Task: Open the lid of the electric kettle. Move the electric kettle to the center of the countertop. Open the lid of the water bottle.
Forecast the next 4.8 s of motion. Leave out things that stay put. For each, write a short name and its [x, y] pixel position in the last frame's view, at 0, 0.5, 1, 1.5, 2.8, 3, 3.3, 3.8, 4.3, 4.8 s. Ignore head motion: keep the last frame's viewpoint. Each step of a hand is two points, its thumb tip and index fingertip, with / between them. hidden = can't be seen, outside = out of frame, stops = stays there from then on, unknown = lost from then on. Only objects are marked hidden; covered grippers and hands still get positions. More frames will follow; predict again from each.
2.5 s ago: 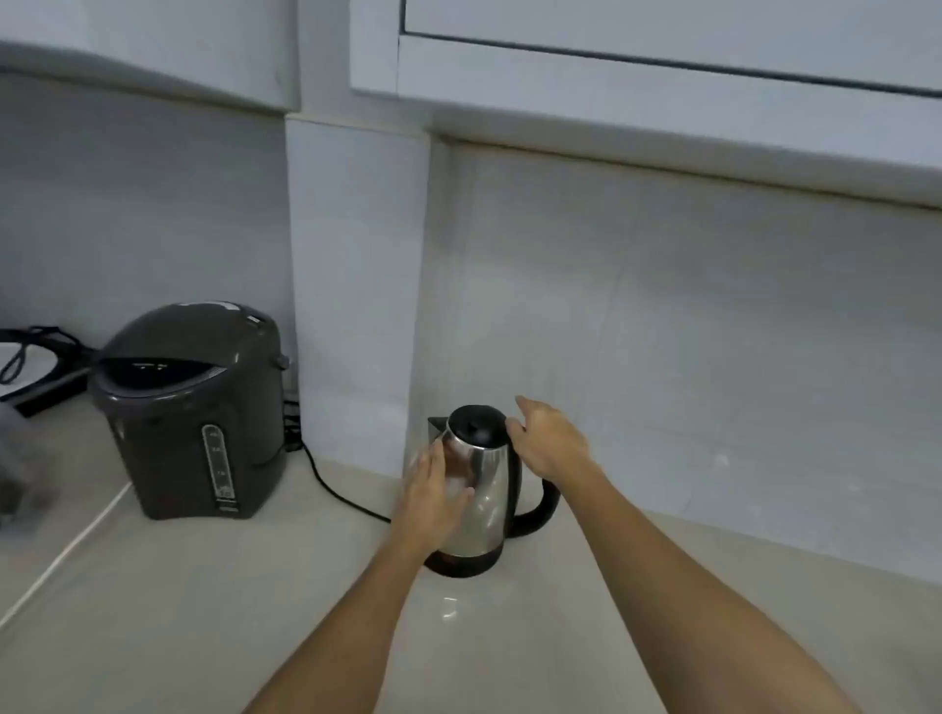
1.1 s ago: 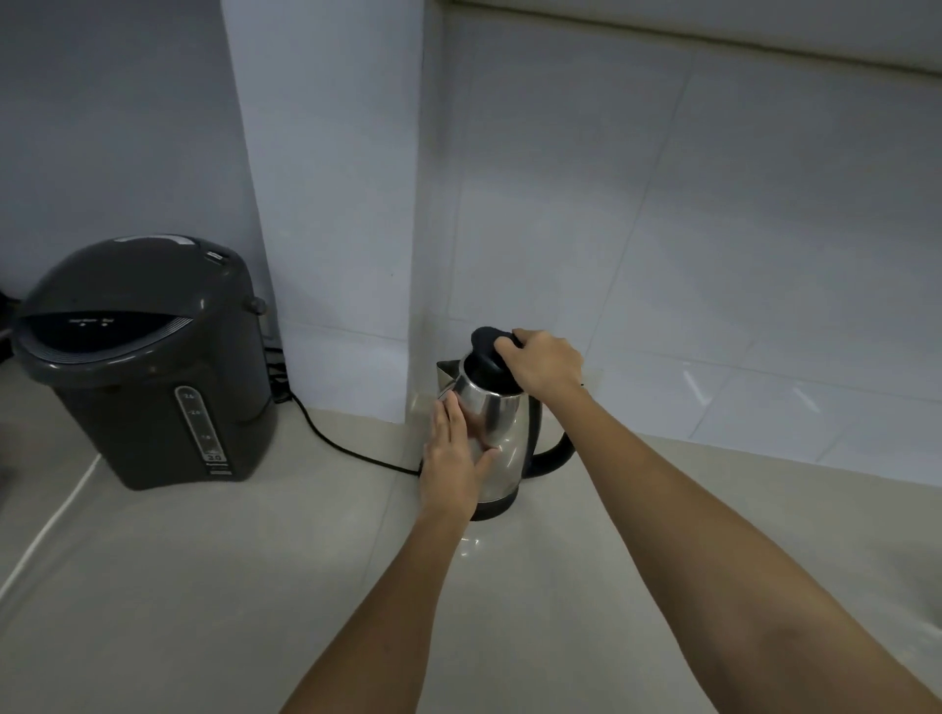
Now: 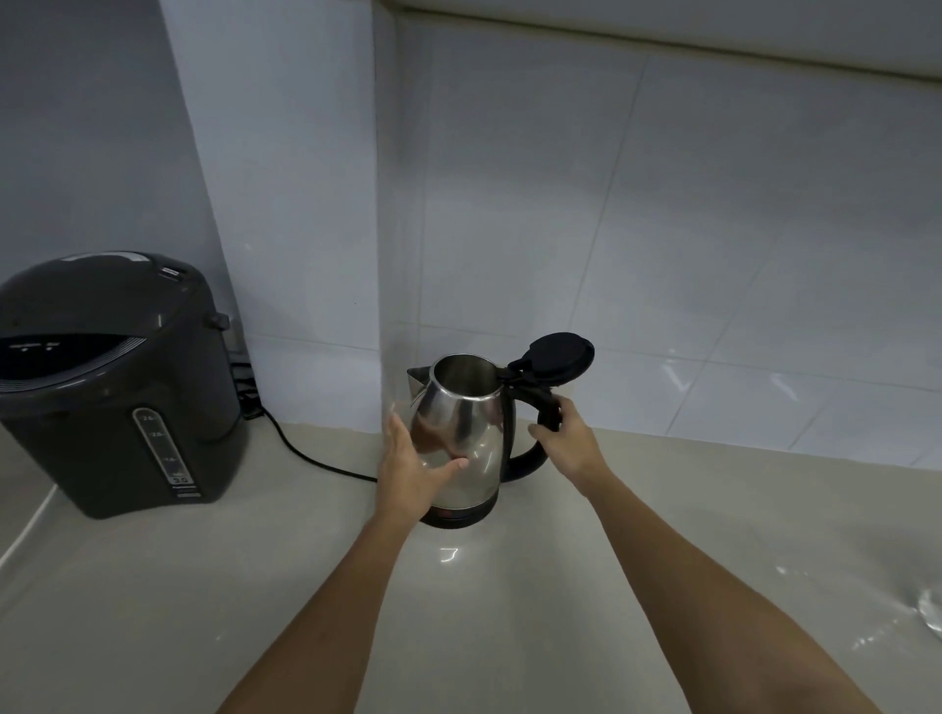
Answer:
stainless steel electric kettle: [462, 439] [461, 426] [565, 421] [720, 513] [739, 551] [744, 554] [734, 550] stops
left hand: [474, 459]/[395, 406] [469, 448]/[429, 409] [576, 448]/[535, 411] [749, 545]/[687, 494] [779, 592]/[710, 536] [781, 594]/[713, 533] [798, 610]/[733, 537] [910, 635]/[860, 542] outside outside
right hand: [535, 427]/[540, 401] [539, 395]/[548, 396] [660, 393]/[669, 395] [839, 494]/[838, 497] [875, 550]/[862, 522] [878, 559]/[865, 557] [896, 594]/[883, 556] outside outside outside

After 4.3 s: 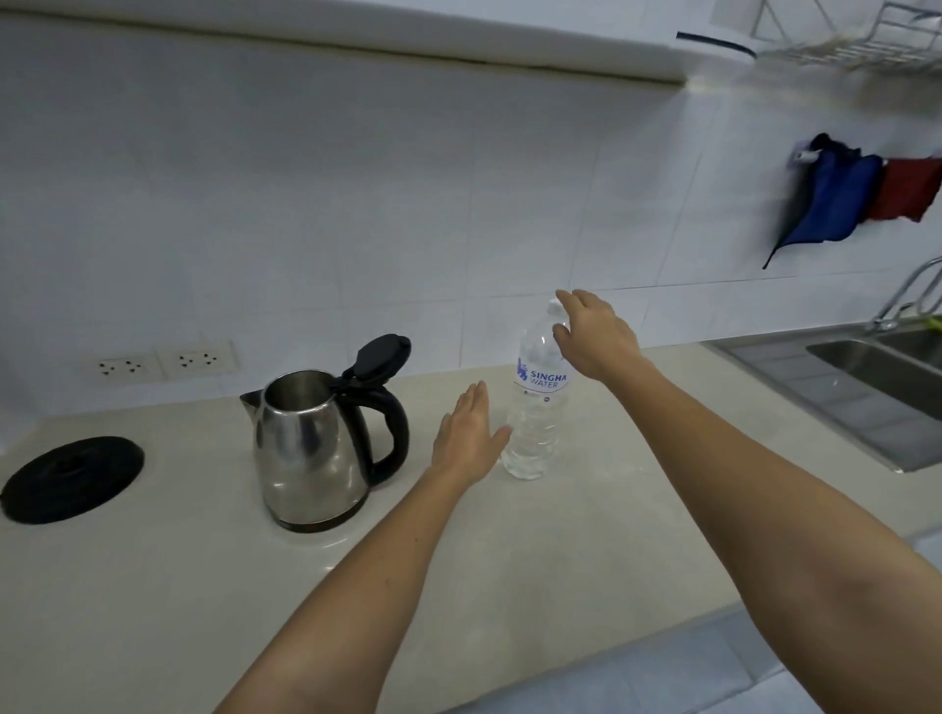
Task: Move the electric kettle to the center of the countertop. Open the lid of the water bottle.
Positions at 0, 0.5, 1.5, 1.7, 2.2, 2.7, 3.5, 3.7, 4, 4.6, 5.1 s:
clear plastic water bottle: [540, 395] [540, 395] [443, 451] [324, 499] [114, 570] [104, 575] [137, 558] [136, 557] [134, 556] [130, 550] [160, 512]
white bottle cap: [558, 305] [556, 307] [437, 326] [302, 360] [33, 447] outside [9, 441] [17, 445] [186, 455] [382, 602] [385, 602]
left hand: [506, 421]/[474, 377] [563, 402]/[514, 365] [486, 483]/[416, 420] [372, 521]/[287, 455] [163, 589]/[79, 535] [155, 594]/[75, 551] [158, 596]/[73, 552] [156, 597]/[73, 555] [154, 594]/[71, 552] [167, 569]/[55, 543] [165, 549]/[116, 475]
right hand: [563, 323]/[564, 289] [547, 313]/[553, 300] [415, 332]/[439, 329] [279, 369]/[306, 365] outside/[56, 442] outside/[30, 433] [76, 420]/[1, 465] [78, 440]/[9, 472] [195, 470]/[187, 446] [378, 611]/[387, 581] [357, 408]/[353, 354]

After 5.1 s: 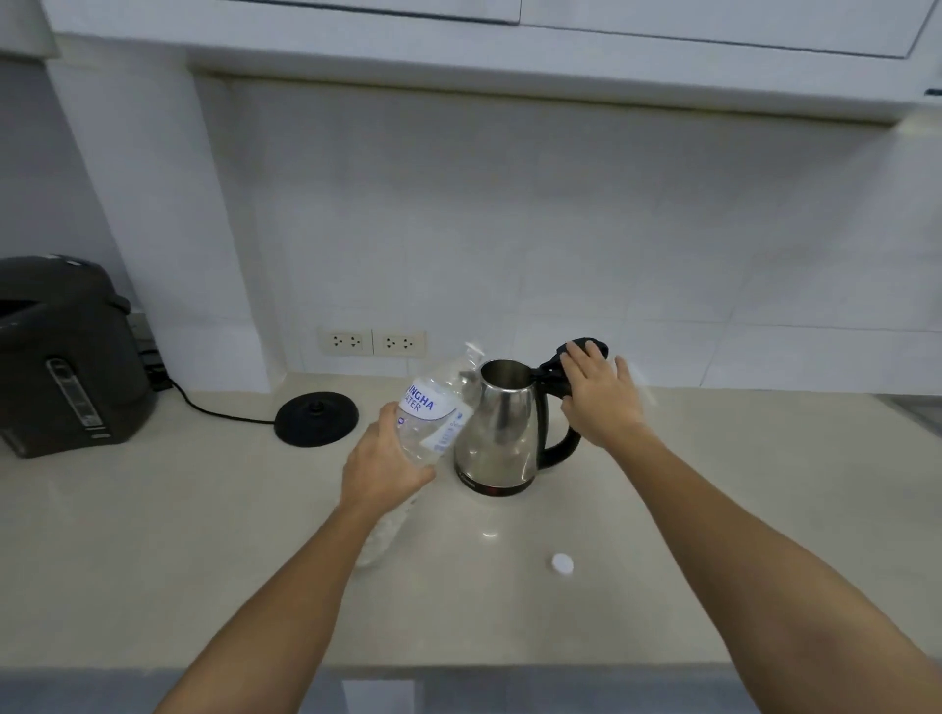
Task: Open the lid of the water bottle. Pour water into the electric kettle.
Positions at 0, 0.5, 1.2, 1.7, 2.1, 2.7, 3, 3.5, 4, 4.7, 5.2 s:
clear plastic water bottle: [415, 446] [398, 406] [395, 401] [388, 400] [384, 400] [390, 402] [390, 400] [393, 393] [392, 388] stops
left hand: [433, 469]/[402, 410] [419, 422]/[402, 368] [415, 419]/[403, 365] [409, 419]/[399, 367] [408, 418]/[398, 365] [411, 422]/[401, 368] [413, 421]/[404, 368] [416, 415]/[407, 363] [418, 413]/[407, 357] [416, 409]/[408, 355] [416, 406]/[407, 349]

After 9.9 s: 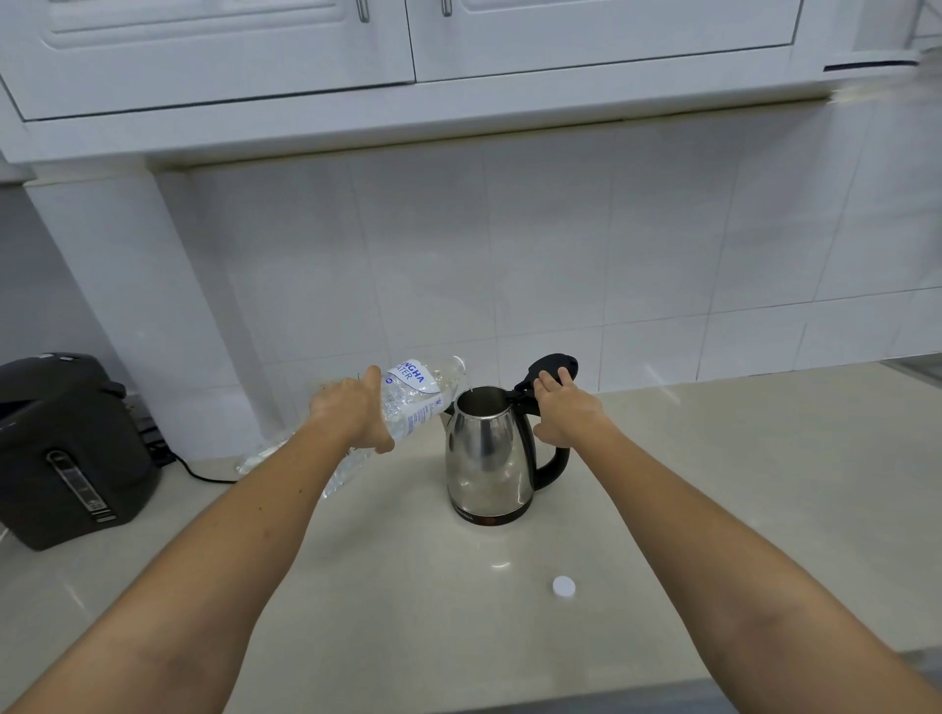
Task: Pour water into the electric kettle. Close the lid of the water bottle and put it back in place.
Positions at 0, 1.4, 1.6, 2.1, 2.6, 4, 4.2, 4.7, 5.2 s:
clear plastic water bottle: [358, 418] [361, 418] [361, 418] [388, 443] [404, 507] stops
white bottle cap: [564, 586] [564, 586] [564, 586] [564, 586] [564, 586] [375, 406] [374, 412] stops
left hand: [384, 447]/[369, 392] [386, 446]/[371, 392] [387, 446]/[371, 391] [416, 450]/[375, 406] [437, 520]/[385, 483] [435, 538]/[382, 519] stops
right hand: [543, 421]/[540, 376] [544, 422]/[541, 377] [544, 422]/[541, 377] [544, 422]/[541, 375] [543, 426]/[541, 377] [381, 409]/[366, 401] [387, 417]/[362, 413] [385, 417]/[369, 412] [376, 421]/[376, 405]

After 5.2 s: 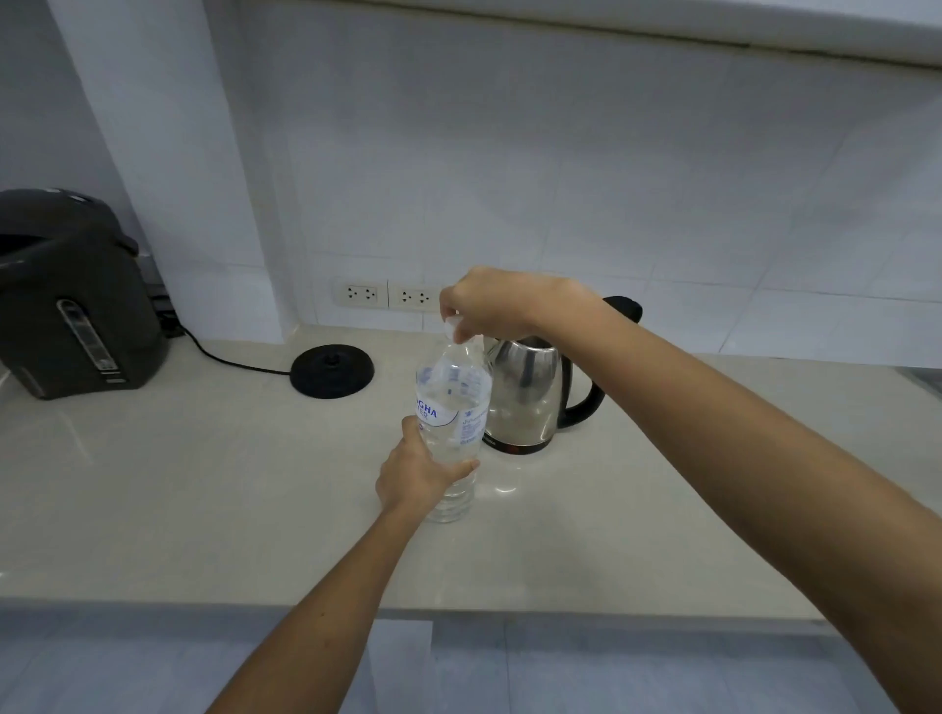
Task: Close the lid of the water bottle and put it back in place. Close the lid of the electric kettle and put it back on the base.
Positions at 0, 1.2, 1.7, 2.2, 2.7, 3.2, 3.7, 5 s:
clear plastic water bottle: [450, 427] [451, 427] [443, 426] [486, 425] [685, 369] [796, 370] [798, 374] [761, 361]
white bottle cap: [456, 324] [451, 329] [464, 327] [517, 324] [723, 268] [822, 297] [831, 302] [811, 296]
left hand: [476, 458]/[421, 431] [477, 459]/[427, 425] [453, 493]/[443, 429] [476, 500]/[464, 444] [660, 449]/[630, 402] [726, 435]/[703, 396] [727, 432]/[711, 399] [529, 383]/[500, 357]
right hand: [454, 331]/[450, 316] [452, 303]/[487, 336] [421, 370]/[476, 330] [477, 392]/[508, 343] [671, 338]/[702, 289] [761, 351]/[791, 316] [761, 356]/[802, 313] [539, 321]/[535, 289]

